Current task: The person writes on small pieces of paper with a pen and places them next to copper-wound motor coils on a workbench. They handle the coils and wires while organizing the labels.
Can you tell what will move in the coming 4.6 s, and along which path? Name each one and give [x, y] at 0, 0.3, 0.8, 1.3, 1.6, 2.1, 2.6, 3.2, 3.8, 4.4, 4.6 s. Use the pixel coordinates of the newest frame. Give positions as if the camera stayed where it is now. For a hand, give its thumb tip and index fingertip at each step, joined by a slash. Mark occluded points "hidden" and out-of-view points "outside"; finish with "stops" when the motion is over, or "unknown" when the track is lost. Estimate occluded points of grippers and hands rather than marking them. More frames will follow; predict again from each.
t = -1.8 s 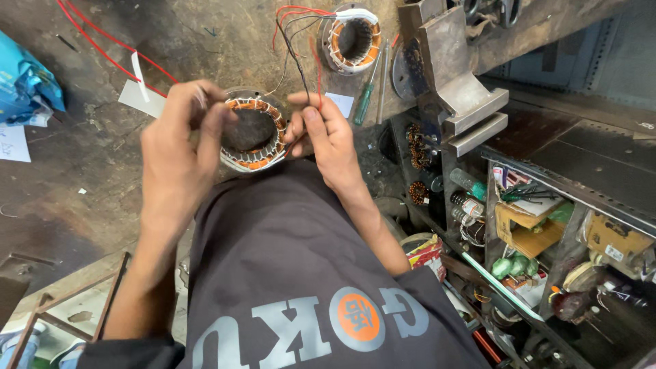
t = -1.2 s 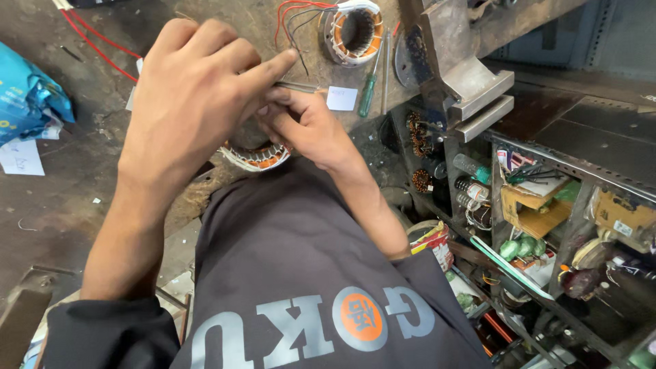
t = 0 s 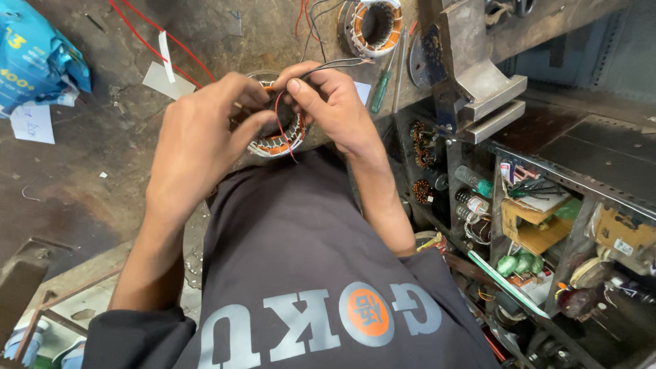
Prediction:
small white paper label: [361, 92] [361, 92] [361, 92] [361, 92] [366, 85] [361, 78] [360, 72] stops
gray ballpoint pen: [399, 70] [399, 70] [414, 84] [427, 97] [412, 119] [391, 110] [376, 109] stops
left hand: [272, 116]/[259, 94] [277, 101]/[264, 83] [331, 148]/[334, 131] [344, 98]/[345, 88] [343, 93]/[346, 75] [341, 88]/[340, 77] [341, 82]/[338, 76] [342, 84]/[338, 69] stops
right hand: [292, 85]/[279, 86] [297, 102]/[289, 83] [404, 78]/[423, 59] [422, 115]/[428, 109] [393, 143]/[409, 126] [375, 86]/[386, 76] [351, 86]/[366, 81] [349, 91]/[363, 88] [350, 87]/[362, 86] [354, 91]/[365, 87] [354, 95]/[364, 92]

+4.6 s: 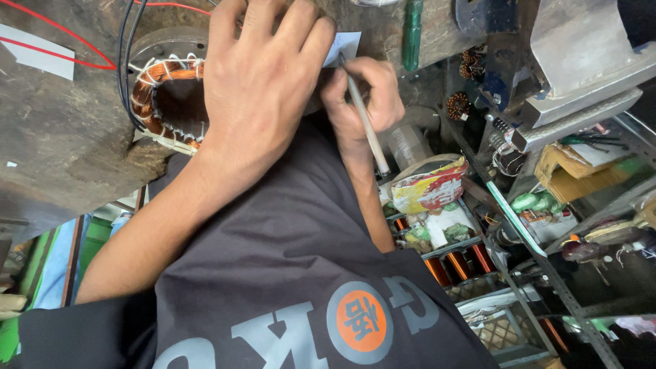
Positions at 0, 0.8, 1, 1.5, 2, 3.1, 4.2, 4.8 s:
gray ballpoint pen: [363, 113] [367, 106] [364, 106] [368, 103] [372, 112] [370, 107] [376, 107] [368, 106]
right hand: [337, 66]/[352, 65] [339, 60]/[357, 57] [338, 61]/[355, 58] [339, 60]/[357, 55] [349, 71]/[367, 64] [343, 60]/[363, 57] [351, 57]/[372, 50] [343, 55]/[360, 50]

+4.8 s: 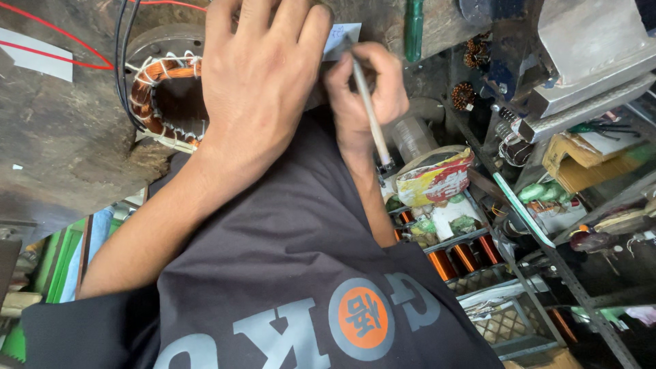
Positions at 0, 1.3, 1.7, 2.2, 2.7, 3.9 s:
small white paper label: [341, 40] [331, 57] [332, 63] [322, 86] [249, 127] [319, 43]
gray ballpoint pen: [368, 103] [394, 108] [394, 109] [433, 202] [319, 153] [352, 116]
left hand: [306, 55]/[303, 29] [293, 56]/[299, 34] [295, 62]/[295, 43] [294, 89]/[287, 73] [212, 162]/[208, 130] [292, 49]/[293, 27]
right hand: [341, 51]/[359, 46] [364, 58]/[378, 51] [371, 74]/[387, 51] [435, 162]/[460, 134] [284, 107]/[306, 89] [331, 77]/[347, 65]

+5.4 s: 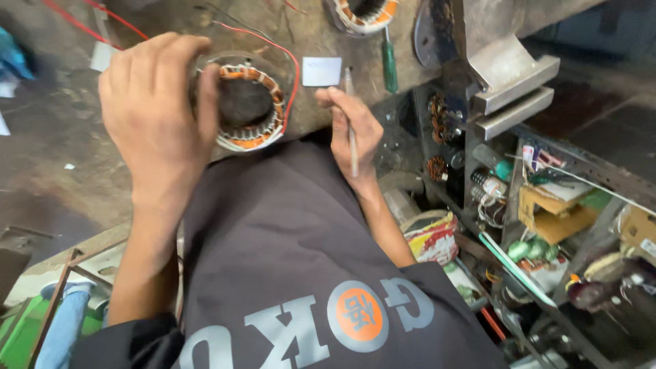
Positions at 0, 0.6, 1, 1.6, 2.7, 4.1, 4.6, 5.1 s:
copper-wound motor stator with lead wires: [243, 105] [214, 109] [212, 115] [220, 124] [218, 85] stops
gray ballpoint pen: [351, 121] [278, 122] [298, 82] [319, 68] [346, 96] [344, 72] [335, 83] [341, 57]
left hand: [212, 78]/[203, 48] [170, 66]/[165, 55] [172, 32]/outside outside [121, 45]/[108, 12] outside/[179, 2] outside [243, 122]/[239, 90]
right hand: [330, 106]/[330, 90] [248, 104]/[252, 94] [254, 60]/[272, 53] [266, 40]/[286, 33] [346, 90]/[349, 69] [327, 93]/[322, 71] [355, 67]/[362, 42] [335, 80]/[344, 56]

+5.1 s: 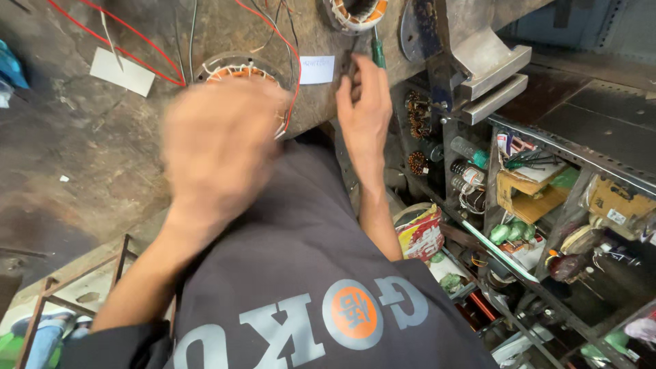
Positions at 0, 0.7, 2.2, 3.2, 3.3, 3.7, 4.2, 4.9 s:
small white paper label: [316, 70] [316, 70] [323, 44] stops
gray ballpoint pen: [352, 59] [362, 100] [345, 109] [345, 108] [344, 106] [344, 106] [347, 108] [355, 108]
left hand: [271, 127]/[270, 94] [299, 118]/[304, 77] [302, 104]/[306, 63] [301, 100]/[305, 63] stops
right hand: [345, 83]/[354, 59] [366, 91]/[360, 71] [325, 81]/[338, 76] [326, 80]/[338, 75] [324, 79]/[337, 72] [323, 80]/[336, 74] [327, 78]/[339, 73] [335, 82]/[348, 76]

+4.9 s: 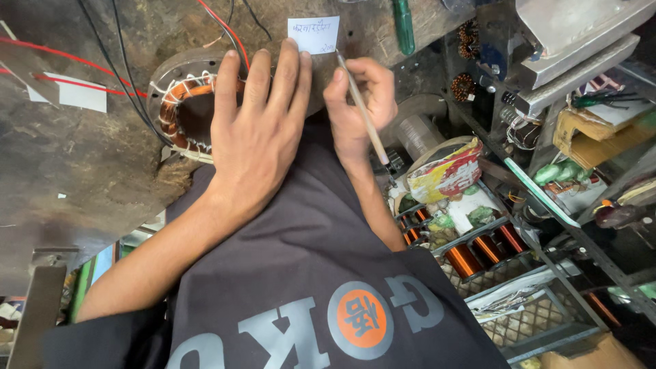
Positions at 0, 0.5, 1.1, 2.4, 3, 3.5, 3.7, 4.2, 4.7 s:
small white paper label: [313, 35] [329, 71] [276, 191] [227, 132] [237, 120] [244, 110] [252, 105] [248, 109] [300, 134]
gray ballpoint pen: [362, 108] [430, 106] [425, 58] [369, 51] stops
green-handled screwdriver: [402, 15] [402, 15] [402, 15] [298, 143] [313, 138] [285, 108] [289, 106] [309, 123] [631, 111]
left hand: [288, 108]/[292, 59] [296, 78]/[297, 58] [269, 200]/[266, 184] [229, 148]/[203, 112] [230, 137]/[220, 111] [234, 126]/[228, 108] [238, 125]/[233, 107] [234, 125]/[222, 98] [284, 147]/[271, 113]
right hand: [337, 74]/[354, 65] [422, 46]/[431, 39] [453, 13]/outside [303, 190]/[292, 181] [313, 176]/[288, 166] [313, 166]/[291, 147] [303, 158]/[290, 136] [318, 163]/[312, 138] [592, 158]/[622, 138]

